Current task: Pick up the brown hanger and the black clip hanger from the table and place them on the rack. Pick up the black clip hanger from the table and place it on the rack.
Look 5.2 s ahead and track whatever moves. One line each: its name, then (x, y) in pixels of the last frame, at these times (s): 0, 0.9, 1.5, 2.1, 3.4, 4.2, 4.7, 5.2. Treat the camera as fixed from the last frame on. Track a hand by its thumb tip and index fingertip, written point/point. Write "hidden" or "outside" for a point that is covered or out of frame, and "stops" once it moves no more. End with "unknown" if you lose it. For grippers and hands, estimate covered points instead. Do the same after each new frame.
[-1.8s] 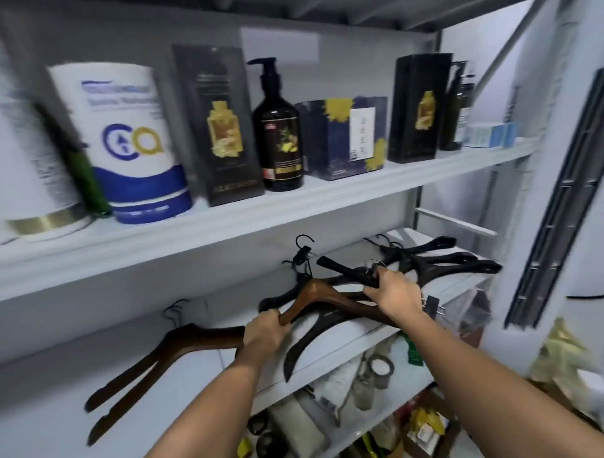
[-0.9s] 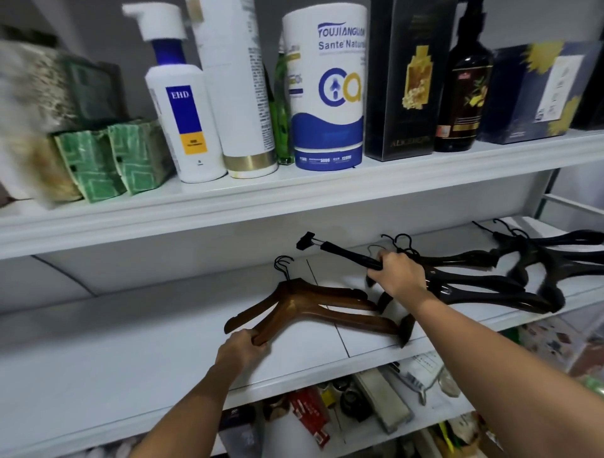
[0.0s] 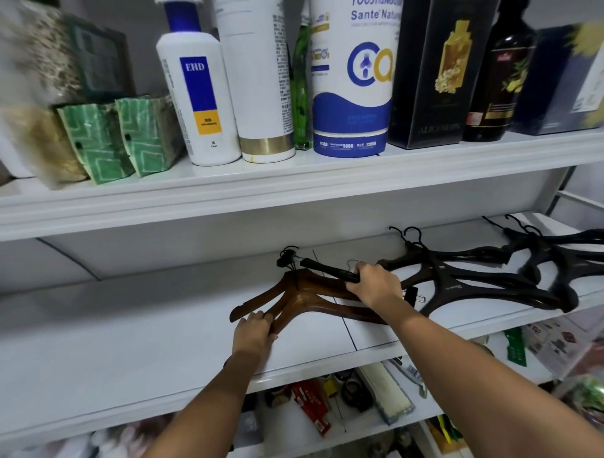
black clip hanger: (354, 278) (245, 310) (170, 312) (170, 310) hidden hidden hidden hidden
left hand: (277, 329)/(272, 318) (169, 309)/(168, 302) (90, 304)/(95, 299) (94, 302)/(98, 298) (581, 293)/(582, 270) unknown
right hand: (348, 278)/(358, 275) (244, 314)/(250, 302) (179, 309)/(181, 303) (159, 323)/(173, 298) outside unknown

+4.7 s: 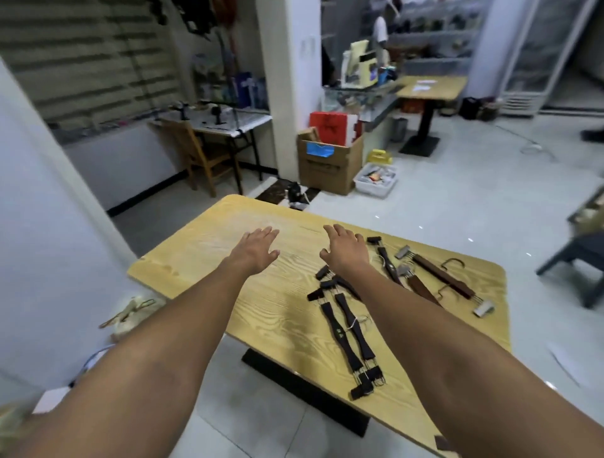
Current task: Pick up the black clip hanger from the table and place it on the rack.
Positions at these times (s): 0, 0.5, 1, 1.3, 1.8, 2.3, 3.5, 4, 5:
black clip hanger: (340, 335) (340, 335) (341, 342) (329, 345) (294, 327) (263, 330) outside hidden hidden
black clip hanger: (353, 324) (353, 324) (353, 324) (353, 324) (354, 322) (335, 330) outside hidden hidden
left hand: (278, 248)/(275, 226) (327, 307)/(337, 290) (330, 328)/(338, 318) (321, 327)/(329, 321) (292, 324)/(291, 315) (261, 328)/(259, 319) outside unknown
right hand: (323, 249)/(326, 224) (360, 296)/(368, 273) (363, 321)/(371, 300) (372, 326)/(378, 304) (362, 342)/(368, 334) (346, 339)/(347, 329) (31, 291)/(38, 275) unknown

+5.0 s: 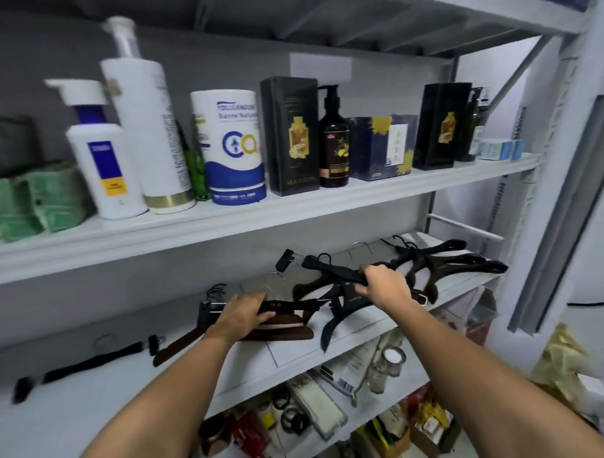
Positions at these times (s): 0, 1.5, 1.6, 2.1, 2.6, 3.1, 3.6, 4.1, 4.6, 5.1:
black clip hanger: (269, 306) (14, 394) (19, 389) (29, 381) (4, 383) (0, 386) (20, 377) stops
black clip hanger: (351, 276) (86, 346) (85, 345) (80, 345) (34, 362) outside outside outside outside outside
left hand: (274, 309)/(264, 304) (56, 396)/(58, 386) (61, 391)/(62, 380) (67, 383)/(67, 370) outside (22, 400)/(26, 378) (42, 393)/(49, 372) (32, 390)/(46, 370) (37, 386)/(42, 370) (47, 390)/(42, 371)
right hand: (356, 282)/(365, 279) (146, 347)/(156, 338) (146, 346)/(156, 339) (142, 349)/(152, 341) (110, 364)/(123, 355) (71, 400)/(81, 383) (87, 402)/(89, 385) (87, 406)/(88, 388) (99, 414)/(119, 376) (91, 384)/(108, 351)

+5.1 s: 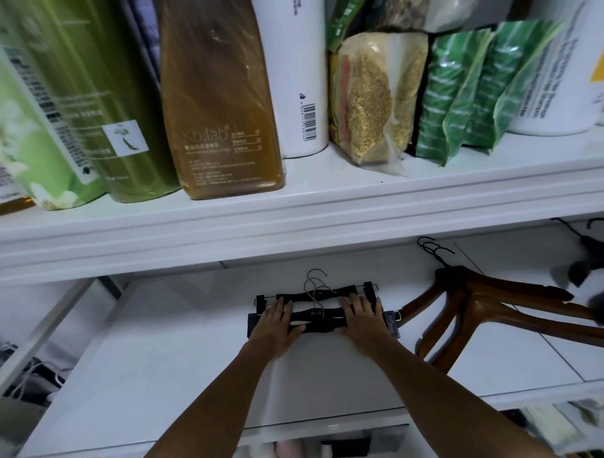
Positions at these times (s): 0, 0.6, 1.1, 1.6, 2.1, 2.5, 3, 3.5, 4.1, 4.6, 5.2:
black clip hanger: (321, 326) (320, 356) (320, 356) hidden hidden hidden hidden hidden hidden hidden hidden
left hand: (306, 322)/(289, 298) (313, 308)/(292, 288) (458, 277)/(447, 257) outside unknown
right hand: (335, 324)/(342, 292) (340, 312)/(349, 282) (494, 282)/(499, 254) outside unknown

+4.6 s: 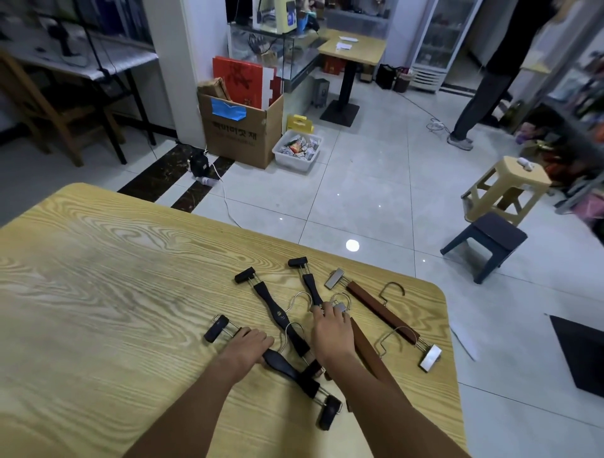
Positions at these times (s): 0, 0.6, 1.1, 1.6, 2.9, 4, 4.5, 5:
black clip hanger: (274, 360) (235, 350) (179, 357) (187, 349) (64, 440) hidden hidden hidden
black clip hanger: (279, 316) (279, 316) (282, 318) (280, 315) (204, 286) outside hidden hidden
left hand: (258, 346)/(269, 335) (235, 349)/(232, 340) (178, 358)/(175, 343) (183, 351)/(178, 338) (69, 437)/(55, 420) unknown
right hand: (318, 331)/(317, 304) (321, 303)/(321, 284) (295, 336)/(293, 315) (291, 344)/(293, 313) (206, 315)/(218, 300) unknown

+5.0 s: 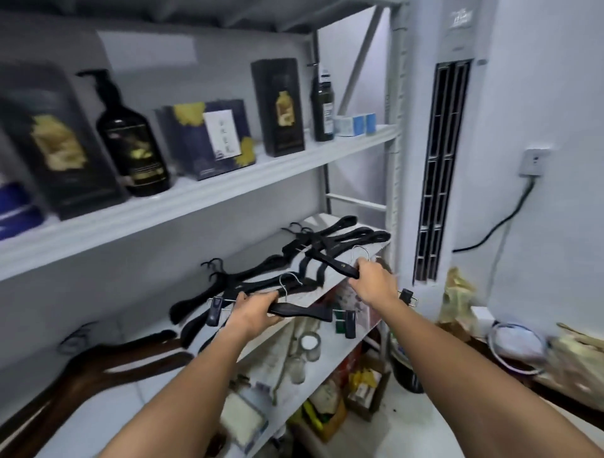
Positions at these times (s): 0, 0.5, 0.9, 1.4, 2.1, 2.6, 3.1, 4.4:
black clip hanger: (282, 310) (123, 409) outside outside outside outside outside outside
black clip hanger: (352, 272) (211, 338) (46, 417) outside outside outside outside outside
left hand: (283, 311)/(275, 305) (110, 424)/(104, 409) outside outside outside outside outside outside
right hand: (351, 277)/(356, 272) (215, 347)/(221, 339) (53, 432)/(68, 410) outside outside outside outside outside

